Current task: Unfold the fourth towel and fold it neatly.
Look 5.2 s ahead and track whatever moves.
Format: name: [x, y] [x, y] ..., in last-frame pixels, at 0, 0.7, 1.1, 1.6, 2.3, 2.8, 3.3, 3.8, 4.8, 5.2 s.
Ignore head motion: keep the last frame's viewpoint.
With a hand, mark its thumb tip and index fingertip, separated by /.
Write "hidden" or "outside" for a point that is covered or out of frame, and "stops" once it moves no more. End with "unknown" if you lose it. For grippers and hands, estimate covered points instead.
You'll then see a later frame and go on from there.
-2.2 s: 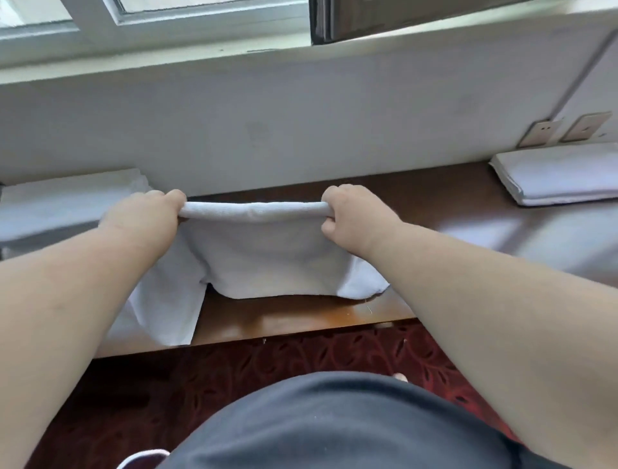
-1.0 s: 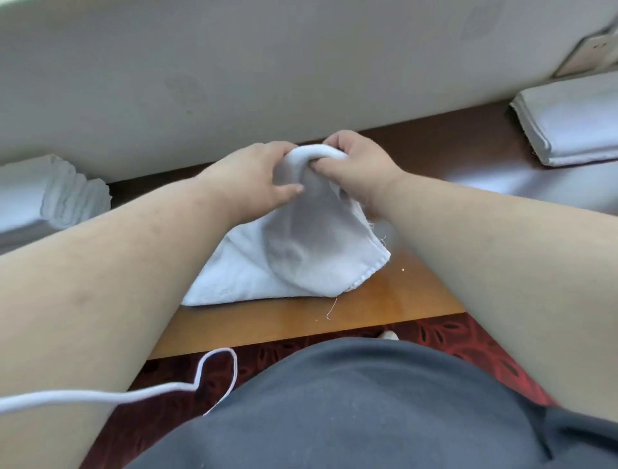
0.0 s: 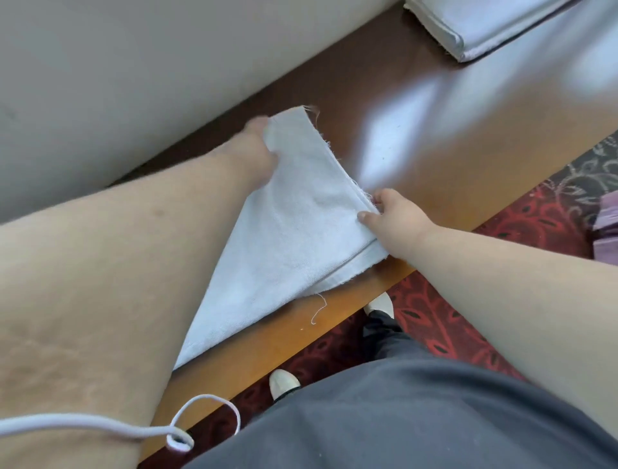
white towel: [280, 242] [207, 236] [203, 246] [203, 244] [173, 276] [148, 279] [169, 322] [120, 326] [128, 341] [124, 359]
left hand: [275, 151]/[265, 122] [312, 264]/[318, 242] [297, 275]/[306, 252] [290, 280]/[296, 279] [243, 326]/[258, 283] [150, 417]/[141, 376] [54, 432]/outside outside [24, 462]/outside [29, 468]/outside
right hand: [360, 210]/[372, 199] [392, 196]/[393, 205] [406, 203]/[400, 206] [401, 227]/[397, 221] [302, 282]/[280, 273] [178, 327]/[179, 322] [7, 337]/outside outside outside [1, 448]/[16, 441]

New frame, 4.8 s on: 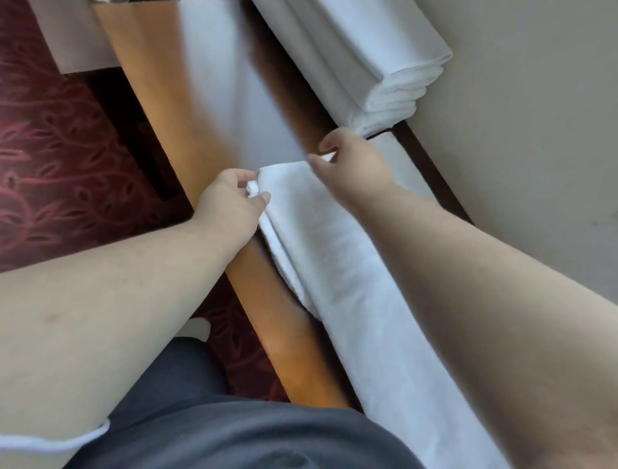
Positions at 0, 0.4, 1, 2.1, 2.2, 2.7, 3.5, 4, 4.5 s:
white towel: [372, 295] [351, 286] [349, 286] [418, 321] [427, 329] [465, 367] outside [473, 391] [452, 382]
left hand: [266, 189]/[253, 172] [255, 190]/[244, 168] [258, 179]/[240, 164] [343, 292]/[377, 265] [359, 305]/[393, 294] outside outside outside [295, 306]/[342, 324]
right hand: [311, 156]/[324, 147] [285, 172]/[286, 183] [316, 167]/[304, 147] outside outside outside outside outside outside

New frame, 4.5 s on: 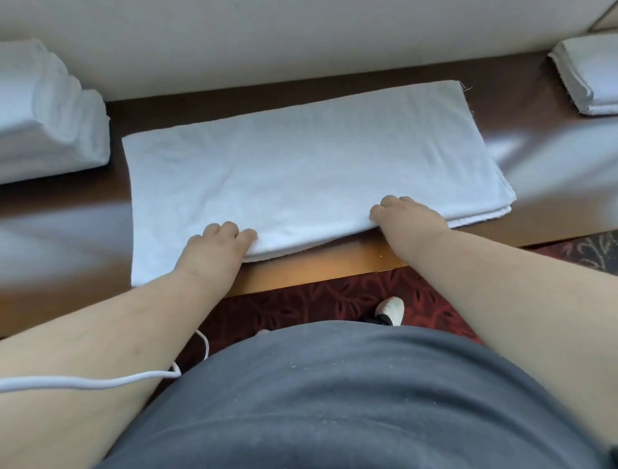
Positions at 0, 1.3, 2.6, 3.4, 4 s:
white towel: [309, 174] [310, 183] [342, 157] [385, 190] [391, 183]
left hand: [219, 265]/[249, 234] [248, 264]/[256, 240] [379, 217]/[385, 203] [450, 119]/[451, 116] [446, 87]/[453, 86]
right hand: [399, 225]/[380, 220] [392, 254]/[386, 211] [451, 231]/[458, 204] [474, 200]/[476, 203] [478, 211]/[498, 206]

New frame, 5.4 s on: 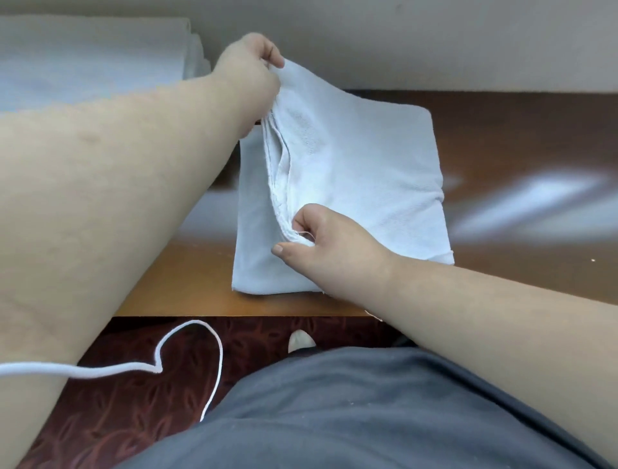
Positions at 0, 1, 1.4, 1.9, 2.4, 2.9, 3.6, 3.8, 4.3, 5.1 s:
white towel: [352, 184] [345, 187] [405, 181] [411, 185] [410, 181] [408, 175] [412, 178] [413, 176] [407, 171] [420, 186]
left hand: [261, 81]/[281, 63] [361, 218]/[338, 183] [361, 217]/[394, 170] [353, 265]/[390, 221] [334, 249]/[329, 249] [311, 246]/[318, 230] [335, 248]/[332, 251] [323, 244]/[331, 244] [304, 252]/[315, 247] [365, 232]/[369, 189]
right hand: [275, 241]/[305, 241] [394, 185]/[381, 160] [460, 219]/[463, 211] [437, 277]/[430, 225] [430, 266]/[420, 234] [432, 255]/[420, 228] [430, 244]/[419, 215] [427, 244]/[416, 208] [423, 231]/[400, 198] [427, 250]/[413, 216]

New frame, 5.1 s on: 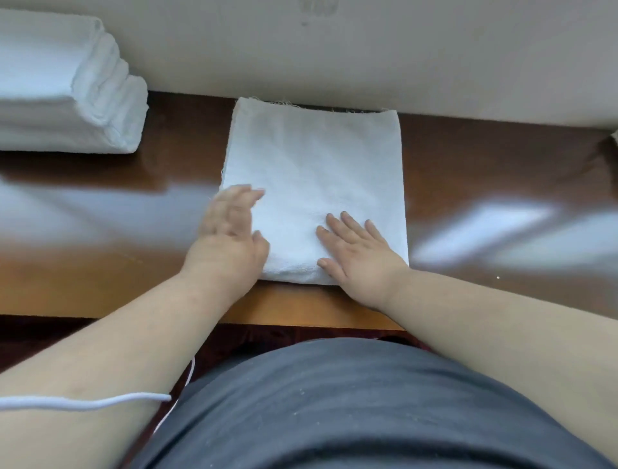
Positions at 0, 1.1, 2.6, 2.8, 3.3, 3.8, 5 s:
white towel: [315, 191] [316, 199] [301, 201] [300, 181] [316, 157] [311, 161] [311, 173]
left hand: [255, 234]/[256, 190] [311, 170]/[317, 146] [188, 234]/[203, 226] [191, 167]/[192, 156] [217, 101]/[213, 101] [239, 143]/[232, 124] [248, 149]/[217, 167]
right hand: [323, 257]/[320, 224] [319, 210]/[319, 188] [404, 267]/[398, 239] [417, 194]/[429, 166] [406, 150]/[431, 135] [395, 158]/[388, 133] [393, 160]/[407, 158]

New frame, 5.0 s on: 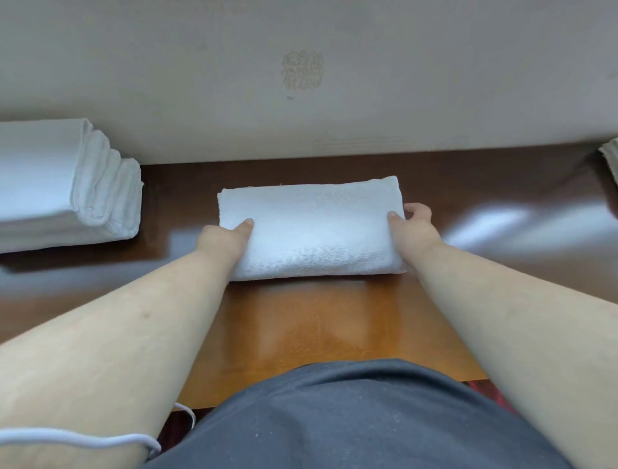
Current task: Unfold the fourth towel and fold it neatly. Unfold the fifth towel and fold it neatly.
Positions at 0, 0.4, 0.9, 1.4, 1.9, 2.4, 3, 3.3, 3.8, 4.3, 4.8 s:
white towel: [313, 230] [314, 226] [243, 170] [140, 127] [61, 77] [93, 131] [140, 177] [148, 185] stops
left hand: [248, 219]/[219, 236] [233, 226]/[238, 240] outside unknown
right hand: [392, 212]/[405, 205] [392, 207]/[399, 204] [326, 158]/[331, 135] [180, 109]/[69, 38] outside outside [27, 143]/[5, 108] [54, 146]/[56, 117] outside/[21, 110] outside/[70, 77] [339, 21]/outside

